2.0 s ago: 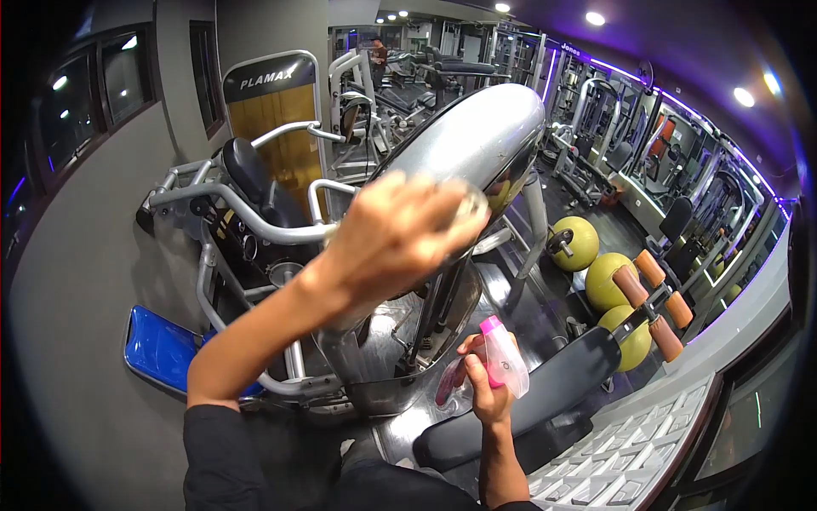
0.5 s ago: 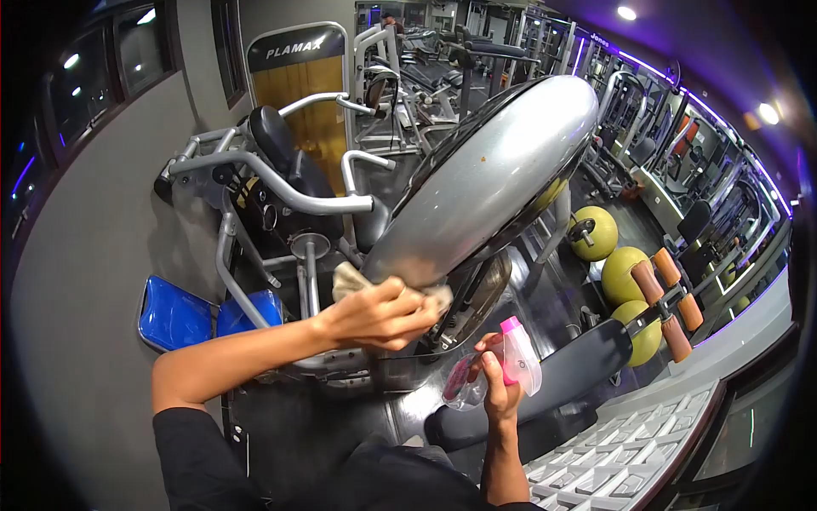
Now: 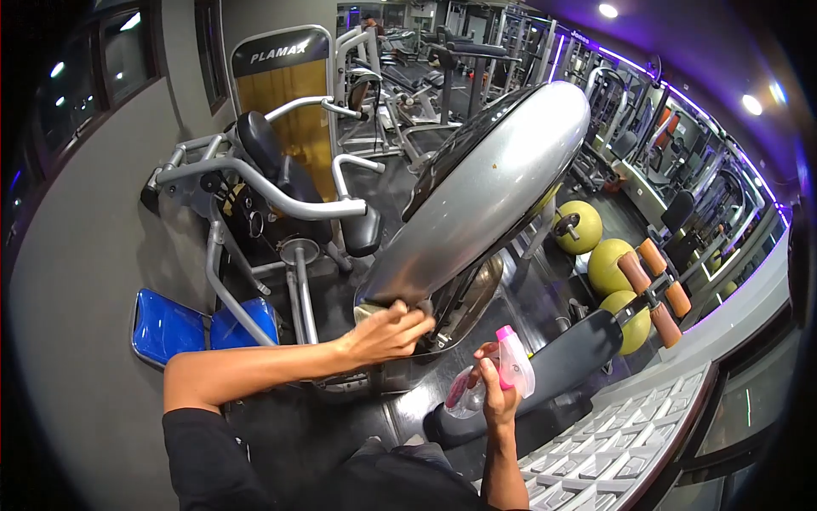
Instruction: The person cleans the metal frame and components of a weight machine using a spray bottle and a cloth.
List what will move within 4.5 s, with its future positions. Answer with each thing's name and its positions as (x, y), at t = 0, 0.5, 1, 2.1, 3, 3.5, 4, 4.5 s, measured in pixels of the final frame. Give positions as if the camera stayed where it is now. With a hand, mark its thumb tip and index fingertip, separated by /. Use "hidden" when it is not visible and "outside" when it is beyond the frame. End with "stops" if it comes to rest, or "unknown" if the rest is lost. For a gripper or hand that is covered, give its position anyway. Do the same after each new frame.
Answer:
clear spray bottle with pink nozzle: (507, 372) (515, 387) (528, 377) (418, 394) (406, 408) (394, 423) (388, 428) (399, 418)
beige cleaning cloth: (371, 312) (382, 319) (385, 319) (432, 356) (395, 313) (426, 303) (434, 301) (421, 305)
left hand: (406, 336)/(405, 328) (418, 328)/(419, 306) (420, 313)/(419, 298) (440, 390)/(414, 354) (420, 406)/(404, 365) (407, 421)/(395, 384) (403, 427)/(387, 391) (411, 417)/(399, 381)
right hand: (482, 361)/(487, 349) (491, 375)/(498, 364) (504, 371)/(510, 359) (468, 389)/(448, 336) (388, 330)/(401, 303) (411, 307)/(441, 288) (427, 315)/(446, 300) (392, 316)/(405, 321)

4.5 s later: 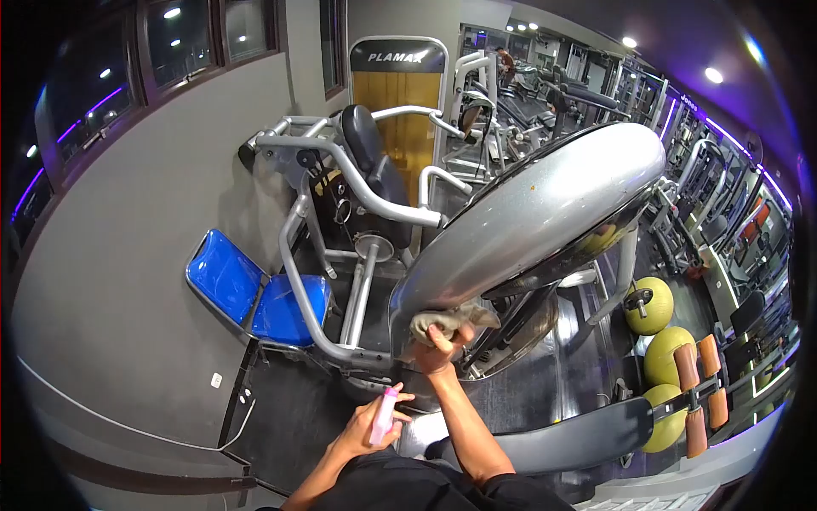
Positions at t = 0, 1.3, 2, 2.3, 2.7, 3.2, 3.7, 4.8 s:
clear spray bottle with pink nozzle: (384, 419) (392, 420) (403, 393) (407, 381) (401, 382) (447, 386) (510, 352) (490, 375)
beige cleaning cloth: (449, 321) (543, 214) (642, 172) (561, 136) (639, 200) (604, 194) (653, 196) (545, 236)
left hand: (397, 423)/(400, 384) (412, 429)/(412, 405) (428, 403)/(432, 373) (428, 398)/(437, 365) (423, 401)/(431, 369) (469, 394)/(477, 358) (537, 359)/(527, 326) (526, 378)/(508, 350)
right hand: (421, 323)/(426, 329) (546, 259)/(539, 212) (658, 160)/(656, 123) (579, 193)/(554, 148) (637, 136)/(632, 102) (599, 218)/(602, 201) (657, 212)/(672, 186) (549, 269)/(541, 255)

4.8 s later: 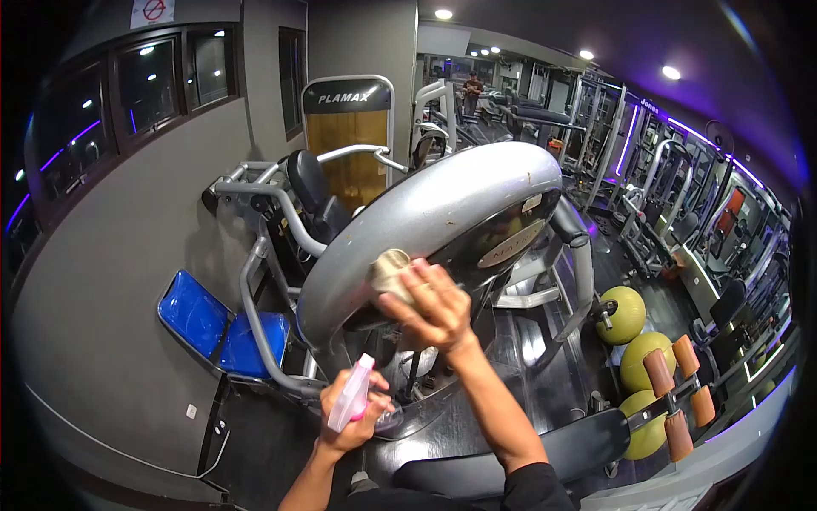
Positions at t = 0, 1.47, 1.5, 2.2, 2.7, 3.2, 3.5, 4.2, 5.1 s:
clear spray bottle with pink nozzle: (352, 397) (365, 425) (366, 424) (364, 413) (386, 404) (413, 406) (432, 413) (443, 426) (391, 443)
beige cleaning cloth: (392, 275) (468, 268) (467, 267) (453, 266) (455, 277) (491, 243) (534, 224) (522, 215) (420, 313)
left hand: (387, 402)/(373, 377) (393, 436)/(387, 410) (393, 437)/(387, 410) (395, 426)/(388, 396) (415, 414)/(409, 386) (441, 414)/(435, 388) (458, 419)/(451, 394) (471, 428)/(460, 405) (419, 446)/(409, 424)
right hand: (404, 304)/(383, 293) (462, 275)/(497, 254) (462, 275)/(498, 254) (446, 287)/(460, 266) (464, 283)/(476, 257) (505, 245)/(506, 241) (521, 224)/(542, 192) (523, 227)/(534, 201) (441, 321)/(437, 308)

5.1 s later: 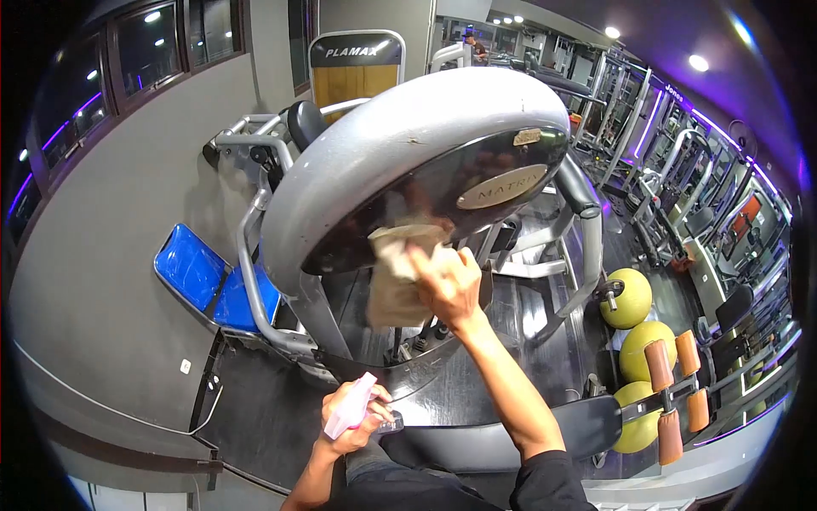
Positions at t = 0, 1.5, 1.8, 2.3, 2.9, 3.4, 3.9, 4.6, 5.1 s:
clear spray bottle with pink nozzle: (352, 408) (256, 365) (264, 368) (279, 365) (324, 350) (326, 332) (293, 290) (274, 298) (262, 297)
beige cleaning cloth: (398, 262) (438, 266) (419, 269) (447, 255) (519, 228) (494, 215) (450, 129) (419, 140) (457, 140)
left hand: (383, 415)/(375, 388) (274, 380)/(280, 355) (282, 384)/(290, 357) (301, 380)/(306, 353) (351, 369)/(355, 339) (355, 356)/(361, 319) (321, 309)/(333, 276) (300, 320)/(312, 289) (289, 319)/(296, 288)
right hand: (422, 273)/(416, 256) (406, 266)/(461, 262) (413, 271)/(451, 249) (440, 258)/(477, 240) (513, 227)/(532, 220) (485, 224)/(512, 210) (472, 139)/(477, 98) (437, 161)/(443, 119) (466, 141)/(487, 99)

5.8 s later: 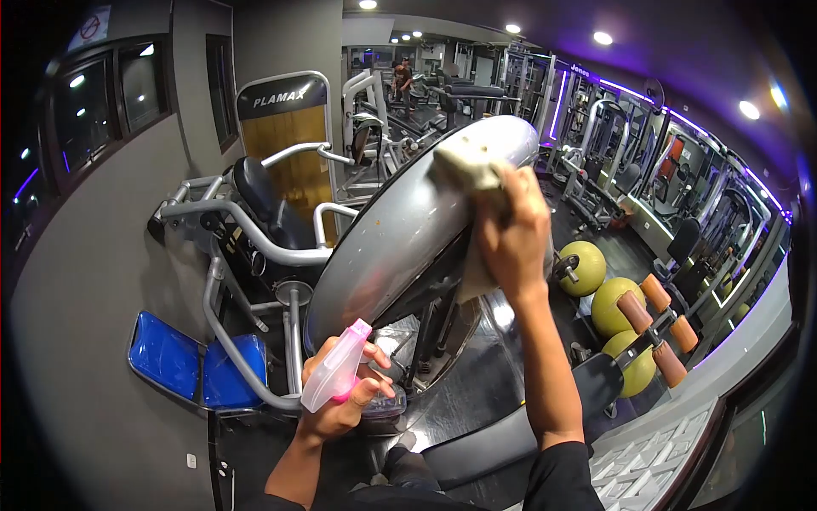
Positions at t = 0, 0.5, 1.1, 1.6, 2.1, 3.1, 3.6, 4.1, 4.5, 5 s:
clear spray bottle with pink nozzle: (338, 372) (351, 367) (358, 364) (349, 369) (360, 371) (466, 336) (524, 296) (516, 301) (533, 278) (529, 284)
beige cleaning cloth: (470, 171) (447, 211) (440, 212) (442, 246) (462, 226) (484, 148) (519, 165) (532, 152) (521, 143) (517, 135)
left hand: (381, 381)/(370, 349) (393, 379)/(385, 345) (400, 371)/(390, 340) (391, 376)/(382, 347) (401, 380)/(391, 345) (503, 337)/(487, 311) (557, 296)/(537, 271) (549, 301)/(530, 274) (568, 276)/(546, 253) (566, 284)/(544, 258)
right hand: (481, 200)/(487, 166) (463, 237)/(462, 200) (477, 217)/(468, 183) (471, 201)/(458, 167) (488, 170)/(478, 135) (507, 174)/(503, 136) (524, 180)/(526, 157) (534, 143)/(533, 134) (533, 144)/(530, 111) (525, 152)/(521, 116)

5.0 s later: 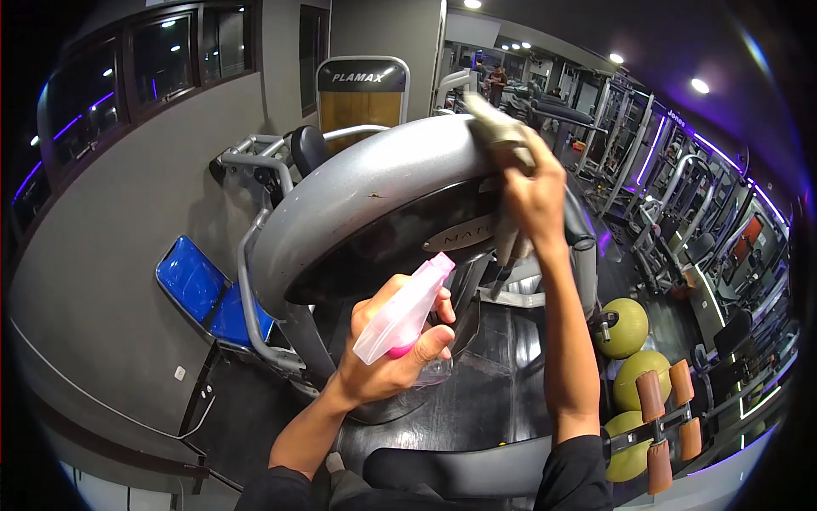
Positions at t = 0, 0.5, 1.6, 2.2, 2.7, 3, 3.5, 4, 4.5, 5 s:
clear spray bottle with pink nozzle: (403, 316) (387, 311) (377, 319) (379, 319) (383, 308) (392, 310) (451, 330) (456, 336) (369, 377) (298, 388)
beige cleaning cloth: (503, 143) (546, 204) (541, 174) (545, 139) (484, 186) (556, 165) (534, 160) (511, 223) (450, 273) (397, 305)
left hand: (455, 335)/(448, 294) (432, 326)/(426, 290) (421, 336)/(414, 294) (421, 335)/(416, 296) (427, 326)/(422, 285) (437, 327)/(432, 287) (492, 343)/(485, 309) (489, 346)/(481, 320) (393, 374)/(392, 360) (318, 389)/(315, 379)
right hand: (511, 165)/(512, 121) (555, 164)/(558, 160) (531, 123)/(537, 125) (550, 138)/(541, 133) (473, 114)/(475, 97) (557, 154)/(554, 158) (529, 176)/(545, 149) (504, 230)/(520, 209) (450, 275)/(455, 261) (395, 302)/(414, 290)

